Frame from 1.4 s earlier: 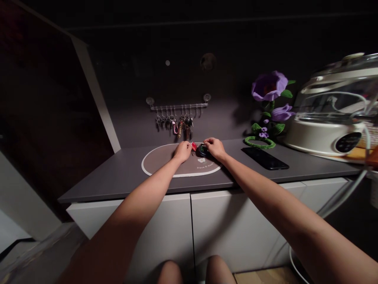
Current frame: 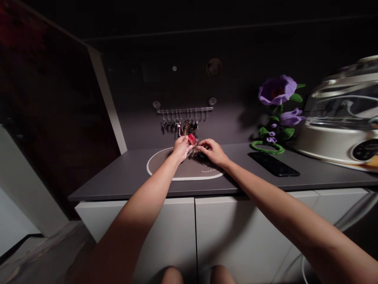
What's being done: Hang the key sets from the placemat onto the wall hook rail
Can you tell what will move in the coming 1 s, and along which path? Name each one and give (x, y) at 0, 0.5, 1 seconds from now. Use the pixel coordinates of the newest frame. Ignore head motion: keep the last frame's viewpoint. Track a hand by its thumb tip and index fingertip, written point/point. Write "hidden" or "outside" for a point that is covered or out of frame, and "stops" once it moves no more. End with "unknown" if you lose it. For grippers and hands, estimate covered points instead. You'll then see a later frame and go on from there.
right hand: (199, 147)/(198, 146) (199, 146)/(197, 145) (203, 140)/(202, 142)

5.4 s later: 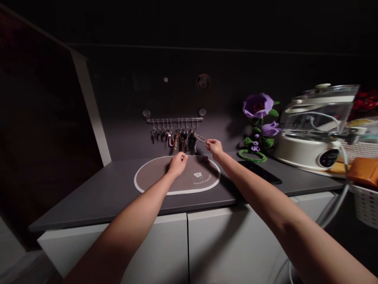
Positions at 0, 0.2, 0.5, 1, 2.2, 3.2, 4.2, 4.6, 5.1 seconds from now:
small key set with red tag: hidden hidden (203, 160) (203, 160) (191, 161) (188, 157) (196, 143) (201, 131) (202, 133)

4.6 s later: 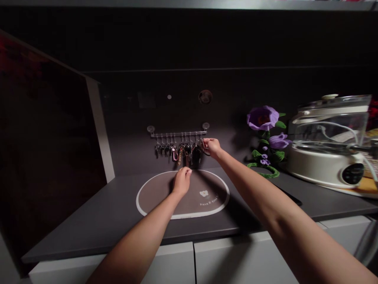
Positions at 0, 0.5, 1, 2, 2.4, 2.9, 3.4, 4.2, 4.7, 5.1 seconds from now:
black car key fob with red tag and braided loop: (197, 154) (197, 154) (197, 154) (197, 154) (197, 154) (197, 154) (192, 154) (191, 153) (189, 142) (189, 138)
small key set with red tag: (204, 145) (206, 147) (204, 148) (203, 148) (203, 148) (203, 148) (200, 146) hidden hidden (201, 132)
dark and silver key bunch: (168, 150) (168, 150) (168, 150) (168, 150) (168, 150) (168, 150) (170, 149) (170, 147) (168, 137) (168, 135)
key set with pink loop: (175, 154) (175, 154) (175, 154) (175, 154) (175, 154) (175, 154) (175, 154) (180, 156) (179, 143) (178, 140)
key set with tan strap: (180, 155) (180, 155) (180, 155) (180, 155) (180, 155) (180, 155) (180, 155) (176, 155) (174, 141) (174, 138)
key set with brown fob: (188, 156) (188, 156) (188, 156) (188, 156) (188, 156) (188, 156) (188, 156) (186, 158) (184, 146) (184, 144)
left hand: (190, 171)/(192, 173) (189, 170)/(191, 173) (189, 172)/(191, 173) (173, 206)/(155, 171) (171, 199)/(152, 172) (161, 155)/(153, 148) (166, 141)/(167, 144) (163, 139)/(175, 142) (165, 132)/(174, 133) (164, 130)/(173, 131)
right hand: (203, 142)/(203, 142) (205, 142)/(203, 141) (205, 146)/(205, 146) (197, 198)/(207, 164) (197, 194)/(202, 165) (203, 148)/(209, 143) (195, 146)/(193, 147) (192, 141)/(187, 146) (194, 133)/(189, 134) unknown

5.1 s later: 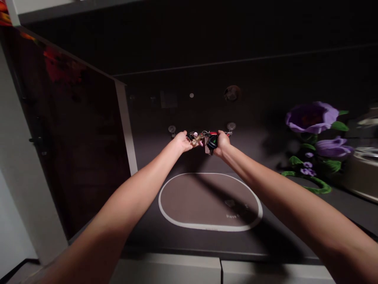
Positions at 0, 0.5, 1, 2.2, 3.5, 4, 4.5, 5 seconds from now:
black car key fob with red tag and braided loop: (213, 141) (216, 188) (222, 191) hidden hidden (222, 189) stops
small key set with red tag: (227, 135) (217, 170) (225, 171) (235, 178) stops
dark and silver key bunch: (190, 136) (187, 182) (180, 189) (176, 188) stops
key set with pink loop: (201, 142) (197, 191) stops
key set with tan strap: (196, 140) (193, 188) (187, 191) stops
key set with brown fob: (207, 147) (206, 196) (205, 201) stops
left hand: (186, 132)/(195, 132) (185, 174)/(191, 177) (182, 174)/(181, 180) (187, 183)/(179, 189) (173, 169)/(170, 175) (167, 183)/(167, 185) (168, 192)/(167, 192) (168, 183)/(167, 184)

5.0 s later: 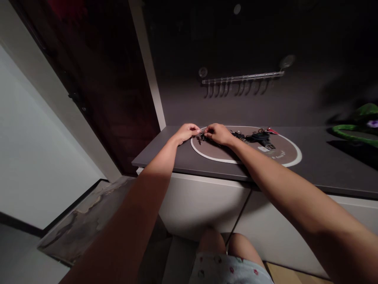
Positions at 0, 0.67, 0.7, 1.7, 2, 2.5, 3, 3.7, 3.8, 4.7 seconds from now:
small dark key on a silver ring: hidden (201, 131) (201, 131) (210, 100) (210, 94) (209, 94) (209, 95) (207, 100) stops
right hand: (206, 135)/(205, 135) (202, 127)/(205, 127) (202, 127)/(205, 128) (211, 96)/(213, 99) (214, 90)/(213, 89) (212, 91)/(211, 91) (211, 93)/(210, 93) (211, 99)/(213, 97) (213, 100)/(215, 97) (212, 134)/(210, 134)

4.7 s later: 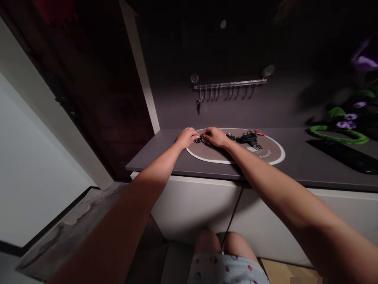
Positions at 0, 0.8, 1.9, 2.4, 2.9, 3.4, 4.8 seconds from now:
black-headed key set: (200, 140) (199, 140) (200, 136) (203, 131) (208, 108) (205, 100) (205, 103)
left hand: (199, 137)/(200, 138) (198, 132)/(200, 134) (198, 128)/(199, 130) (197, 128)/(199, 130) (198, 129)/(200, 132) stops
right hand: (205, 137)/(202, 137) (204, 137)/(203, 137) (200, 129)/(202, 131) (204, 127)/(205, 127) (210, 107)/(211, 106) (208, 98)/(209, 97) (209, 113)/(210, 110)

